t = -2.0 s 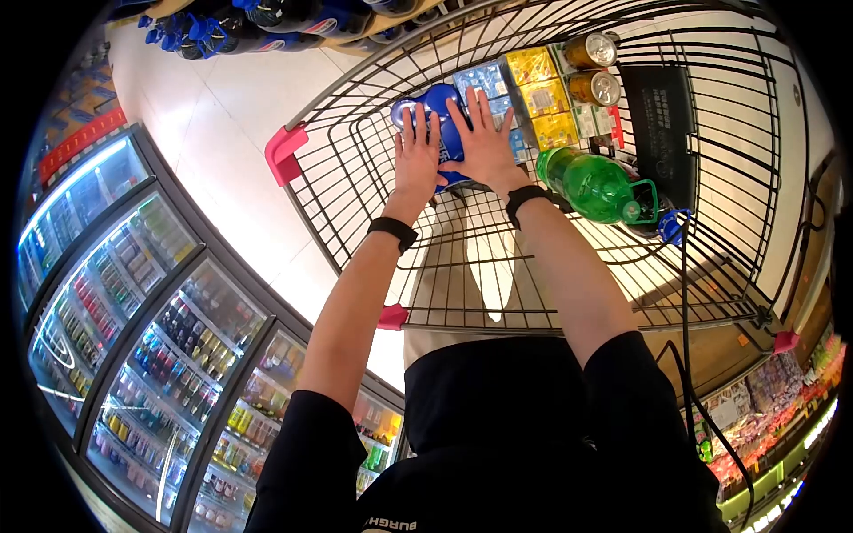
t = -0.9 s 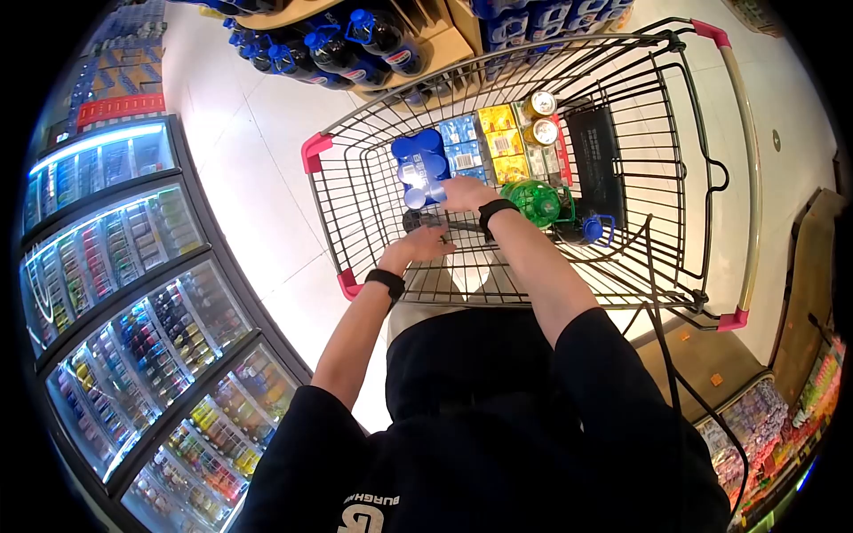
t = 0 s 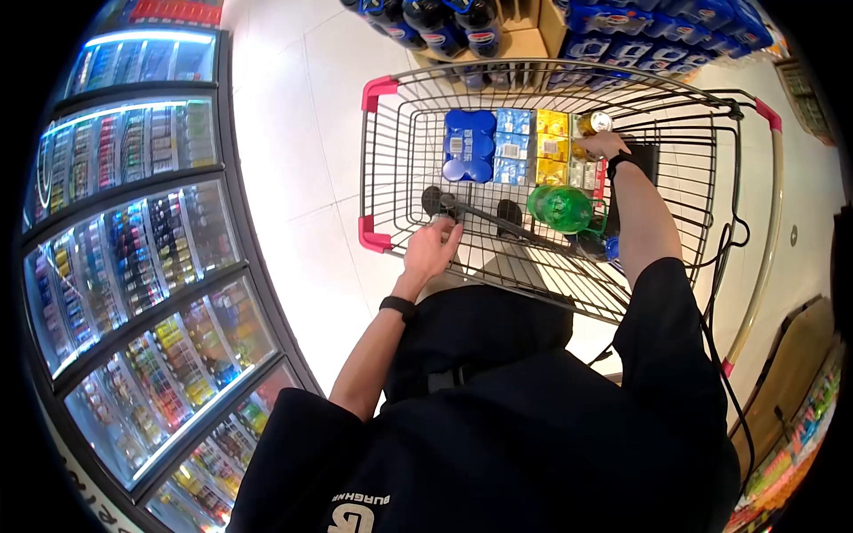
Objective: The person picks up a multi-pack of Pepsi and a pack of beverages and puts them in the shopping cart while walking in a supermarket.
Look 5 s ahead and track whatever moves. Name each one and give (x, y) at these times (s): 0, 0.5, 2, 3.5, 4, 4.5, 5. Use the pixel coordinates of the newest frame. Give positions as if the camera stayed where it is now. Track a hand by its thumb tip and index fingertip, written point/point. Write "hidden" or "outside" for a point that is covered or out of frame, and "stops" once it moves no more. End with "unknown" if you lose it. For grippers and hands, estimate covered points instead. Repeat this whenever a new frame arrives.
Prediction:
wire shopping cart with pink corners: (546, 187) (546, 187) (546, 187) (649, 260) (660, 256) (659, 283) (675, 274)
gold drink can: (594, 124) (594, 124) (595, 115) (565, 105) stops
left hand: (459, 229)/(451, 226) (457, 229)/(450, 231) (495, 314)/(474, 291) (664, 346)/(653, 337) (743, 339)/(711, 307) (716, 322)/(696, 312) (711, 310)/(688, 307)
right hand: (575, 143)/(595, 153) (571, 147)/(592, 152) (597, 137)/(618, 137) (748, 197)/(744, 158) (747, 187)/(745, 161) (743, 185)/(738, 159) (738, 184)/(730, 156)

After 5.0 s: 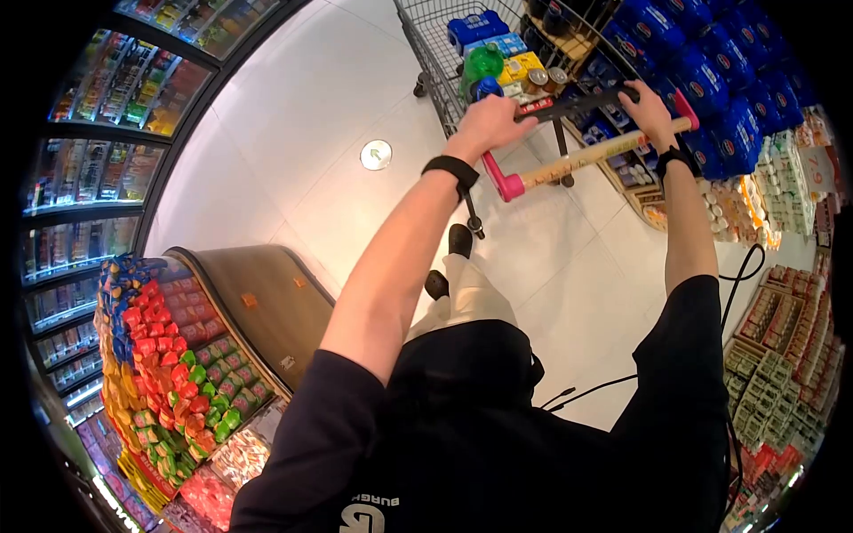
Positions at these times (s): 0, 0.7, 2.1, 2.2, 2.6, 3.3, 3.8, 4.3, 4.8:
wire shopping cart with pink corners: (520, 77) (544, 77) (587, 142) (589, 146) (603, 158) (615, 177) (633, 197) (641, 223) (647, 236)
left hand: (533, 124)/(512, 120) (507, 109)/(479, 115) (540, 201)/(525, 201) (543, 209)/(528, 210) (550, 236)/(536, 239) (556, 276)/(543, 278) (580, 297)/(567, 299) (599, 318)/(587, 317) (609, 332)/(595, 331)
right hand: (621, 94)/(627, 84) (620, 104)/(627, 88) (665, 174)/(670, 161) (670, 182)/(675, 169) (674, 207)/(682, 190) (692, 241)/(687, 218) (713, 240)/(709, 229) (722, 251)/(719, 245) (720, 260)/(722, 244)

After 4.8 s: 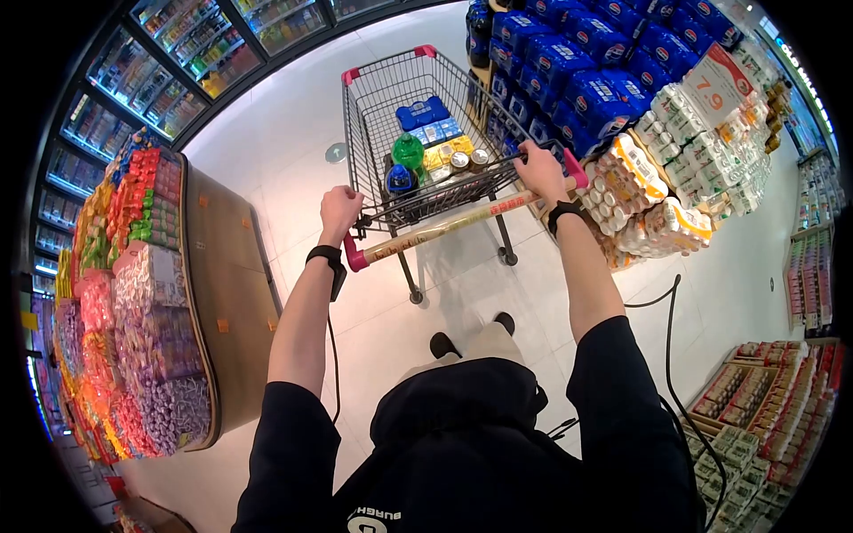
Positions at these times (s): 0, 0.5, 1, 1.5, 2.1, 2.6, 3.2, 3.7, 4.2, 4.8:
wire shopping cart with pink corners: (433, 147) (446, 151) (457, 163) (464, 177) (463, 196) (473, 206) (515, 202) (523, 213) (531, 218) (545, 226)
left hand: (360, 195)/(354, 199) (356, 207)/(352, 213) (359, 228)/(354, 234) (365, 244)/(361, 250) (375, 261)/(371, 267) (381, 279)/(378, 285) (392, 298)/(382, 301) (420, 310)/(412, 316) (442, 326)/(433, 331) (483, 338)/(472, 346)
right hand: (518, 159)/(522, 147) (519, 176)/(524, 168) (520, 199)/(524, 184) (532, 216)/(535, 198) (555, 228)/(555, 226) (560, 241)/(562, 240) (564, 266)/(566, 252) (586, 246)/(578, 248) (606, 264)/(605, 257) (637, 261)/(639, 257)

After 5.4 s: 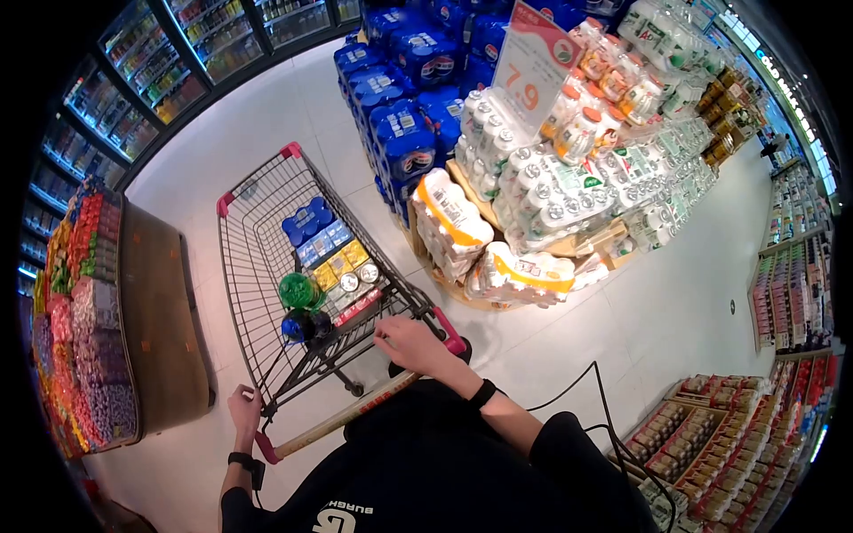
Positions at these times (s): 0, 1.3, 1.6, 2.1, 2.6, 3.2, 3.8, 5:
four-pack of white and orange drink bottles: (617, 69) (618, 66) (618, 66) (631, 76) (672, 113) (614, 222) (520, 293) (518, 306)
left hand: (256, 390)/(254, 395) (257, 388)/(256, 393) (255, 388)/(255, 393) (254, 388)/(254, 393) (229, 361)/(218, 354) (534, 258)/(534, 239) (472, 300)/(466, 290) (466, 321)/(462, 301)
right hand: (378, 340)/(381, 332) (619, 89)/(657, 92) (619, 84)/(656, 95) (653, 85)/(657, 94) (700, 148)/(690, 138) (666, 251)/(645, 230) (579, 270)/(558, 254) (577, 264)/(553, 266)

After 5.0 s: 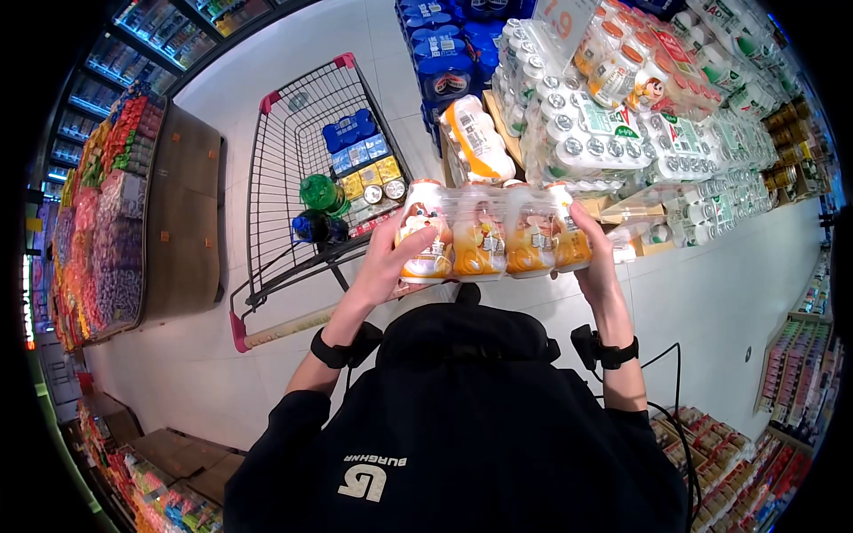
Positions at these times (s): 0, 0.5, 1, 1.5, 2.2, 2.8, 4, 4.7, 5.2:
four-pack of white and orange drink bottles: (496, 233) (485, 234) (482, 236) (471, 238) (470, 263) (472, 268) (463, 238) (437, 233) (437, 248)
left hand: (428, 230)/(437, 213) (415, 230)/(429, 217) (409, 229)/(428, 221) (430, 274)/(416, 219) (413, 232)/(383, 189) (402, 236)/(367, 191) (356, 227)/(400, 211) (396, 210)/(469, 203) (405, 239)/(448, 225)
right hand: (579, 206)/(554, 204) (567, 209)/(544, 207) (563, 215)/(540, 209) (518, 276)/(542, 206) (533, 303)/(550, 292) (547, 289)/(548, 303) (539, 222)/(530, 202) (493, 225)/(517, 177) (452, 287)/(451, 202)

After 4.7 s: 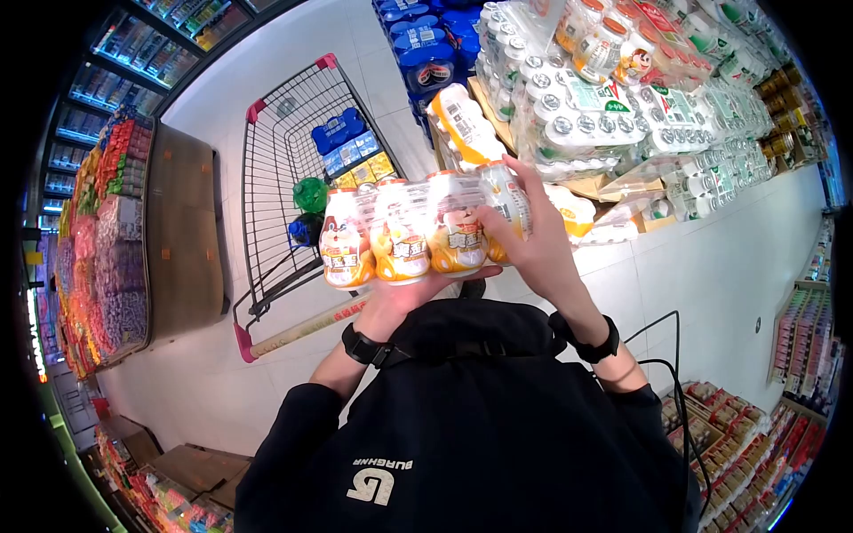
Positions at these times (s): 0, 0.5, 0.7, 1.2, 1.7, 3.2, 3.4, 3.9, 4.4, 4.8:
four-pack of white and orange drink bottles: (426, 227) (430, 242) (430, 249) (427, 264) (481, 205) (334, 275) (279, 304) (227, 367) (273, 390) (270, 395)
left hand: (384, 207)/(458, 193) (397, 235)/(440, 217) (379, 234)/(419, 220) (379, 245)/(419, 234) (400, 205)/(429, 201) (291, 336)/(253, 248) (245, 337)/(234, 282) (194, 330)/(228, 304) (236, 329)/(262, 327) (210, 356)/(235, 337)
right hand: (483, 214)/(505, 162) (448, 281)/(437, 194) (450, 280)/(440, 195) (449, 287)/(464, 187) (471, 279)/(478, 192) (429, 267)/(420, 245) (339, 306)/(343, 281) (250, 398)/(225, 393) (314, 422)/(292, 415) (290, 435)/(303, 398)

